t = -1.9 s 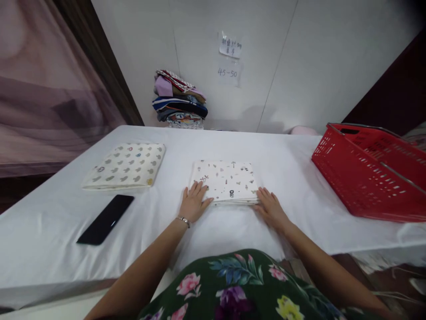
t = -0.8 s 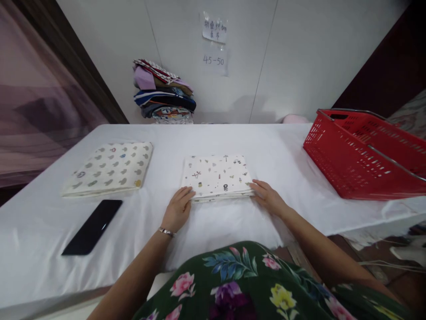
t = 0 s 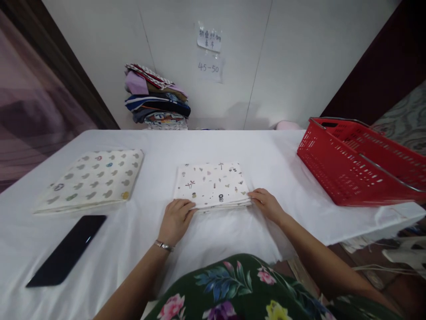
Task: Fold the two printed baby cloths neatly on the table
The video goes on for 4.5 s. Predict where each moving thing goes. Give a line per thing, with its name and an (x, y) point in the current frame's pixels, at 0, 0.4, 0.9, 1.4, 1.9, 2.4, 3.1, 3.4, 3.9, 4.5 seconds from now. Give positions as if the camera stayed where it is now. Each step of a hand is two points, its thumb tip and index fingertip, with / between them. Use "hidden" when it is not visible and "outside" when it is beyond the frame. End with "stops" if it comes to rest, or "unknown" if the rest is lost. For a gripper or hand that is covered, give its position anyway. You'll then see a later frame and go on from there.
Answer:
left hand: (195, 209)/(196, 205) (191, 210)/(194, 206) (190, 212)/(192, 207) (222, 207)/(224, 202) (231, 202)/(230, 202) (216, 203)/(221, 201) (178, 211)/(185, 208) (172, 215)/(179, 209) (174, 211)/(178, 212) (172, 212)/(174, 206)
right hand: (254, 199)/(247, 195) (253, 198)/(247, 196) (253, 203)/(246, 199) (252, 199)/(248, 199) (248, 200)/(244, 196) (246, 201)/(242, 200) (249, 205)/(244, 205) (249, 206)/(244, 205) (227, 210)/(224, 207) (182, 214)/(179, 213)

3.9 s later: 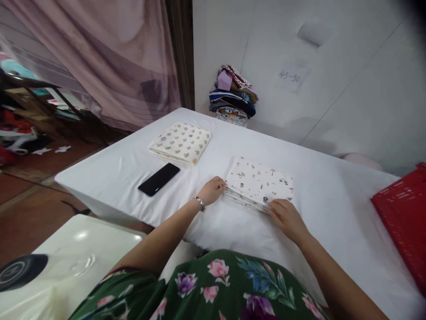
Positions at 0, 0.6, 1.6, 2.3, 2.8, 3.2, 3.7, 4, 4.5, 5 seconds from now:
left hand: (226, 187)/(228, 189) (223, 187)/(226, 184) (225, 192)/(226, 189) (221, 192)/(222, 193) (223, 193)/(225, 188) (223, 191)/(224, 190) (223, 187)/(225, 188) (224, 185)/(225, 189) (235, 159)/(233, 159) (238, 158)/(236, 159)
right hand: (271, 210)/(267, 206) (231, 193)/(228, 191) (230, 189)/(227, 191) (233, 194)/(228, 187) (229, 191)/(228, 193) (231, 191)/(227, 190) (230, 191)/(227, 189) (229, 191)/(226, 192) stops

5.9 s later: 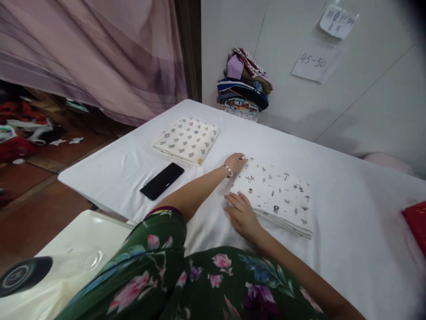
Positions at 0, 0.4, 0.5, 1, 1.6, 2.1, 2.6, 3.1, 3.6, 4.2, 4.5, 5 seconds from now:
left hand: (246, 159)/(244, 156) (246, 198)/(251, 187) (245, 201)/(251, 190) (254, 207)/(258, 205) (260, 208)/(262, 210) (265, 208)/(264, 209) (261, 208)/(264, 212) (260, 208)/(264, 212) (258, 209)/(262, 211) (267, 200)/(271, 192) (257, 198)/(255, 184) (260, 173)/(255, 161)
right hand: (233, 211)/(225, 210) (265, 215)/(266, 198) (270, 223)/(270, 205) (305, 233)/(300, 222) (318, 235)/(312, 226) (311, 233)/(304, 228) (313, 233)/(305, 227) (311, 234)/(305, 228) (316, 236)/(307, 222) (292, 208)/(285, 197) (278, 199)/(284, 188) (281, 180)/(292, 173)

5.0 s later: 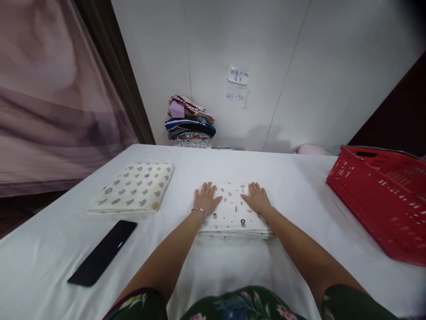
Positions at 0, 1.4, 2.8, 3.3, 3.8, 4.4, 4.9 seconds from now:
white baby cloth with small scattered prints: (234, 208) (236, 213) (237, 219) (238, 218) (236, 217) (236, 212) (233, 209)
left hand: (221, 195)/(215, 185) (208, 207)/(202, 212) (196, 223)/(197, 232) (202, 238)/(200, 232) (199, 239)/(198, 233) (198, 238)/(196, 225) (199, 235)/(196, 226)
right hand: (242, 195)/(249, 184) (267, 213)/(271, 211) (205, 226)/(201, 221) (205, 225)/(202, 221) (206, 228)/(200, 224) (203, 231)/(199, 231) (259, 237)/(251, 225)

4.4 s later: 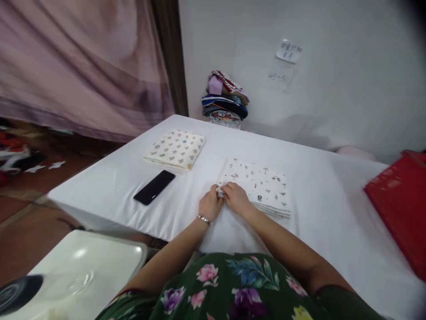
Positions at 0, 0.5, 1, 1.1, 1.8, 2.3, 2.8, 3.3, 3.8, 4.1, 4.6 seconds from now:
right hand: (224, 193)/(220, 192) (272, 211)/(267, 200) (297, 212)/(294, 209) (296, 209)/(292, 214) (288, 204)/(296, 212) (284, 209)/(293, 216) (284, 208)/(293, 214) (282, 211)/(289, 217) (284, 208)/(288, 213) (285, 208)/(291, 214) (282, 211)/(285, 218)

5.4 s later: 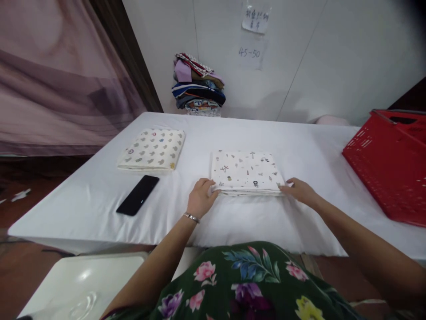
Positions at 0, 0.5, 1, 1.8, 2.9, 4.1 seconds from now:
left hand: (218, 190)/(215, 184) (219, 187)/(219, 189) (231, 190)/(232, 190) (229, 192)/(231, 194) (226, 192)/(230, 193) (231, 182)/(233, 176)
right hand: (280, 187)/(285, 187) (255, 188)/(252, 188) (254, 186)/(251, 184) (244, 193)/(238, 190) (216, 166)/(214, 156) (249, 167)/(248, 156)

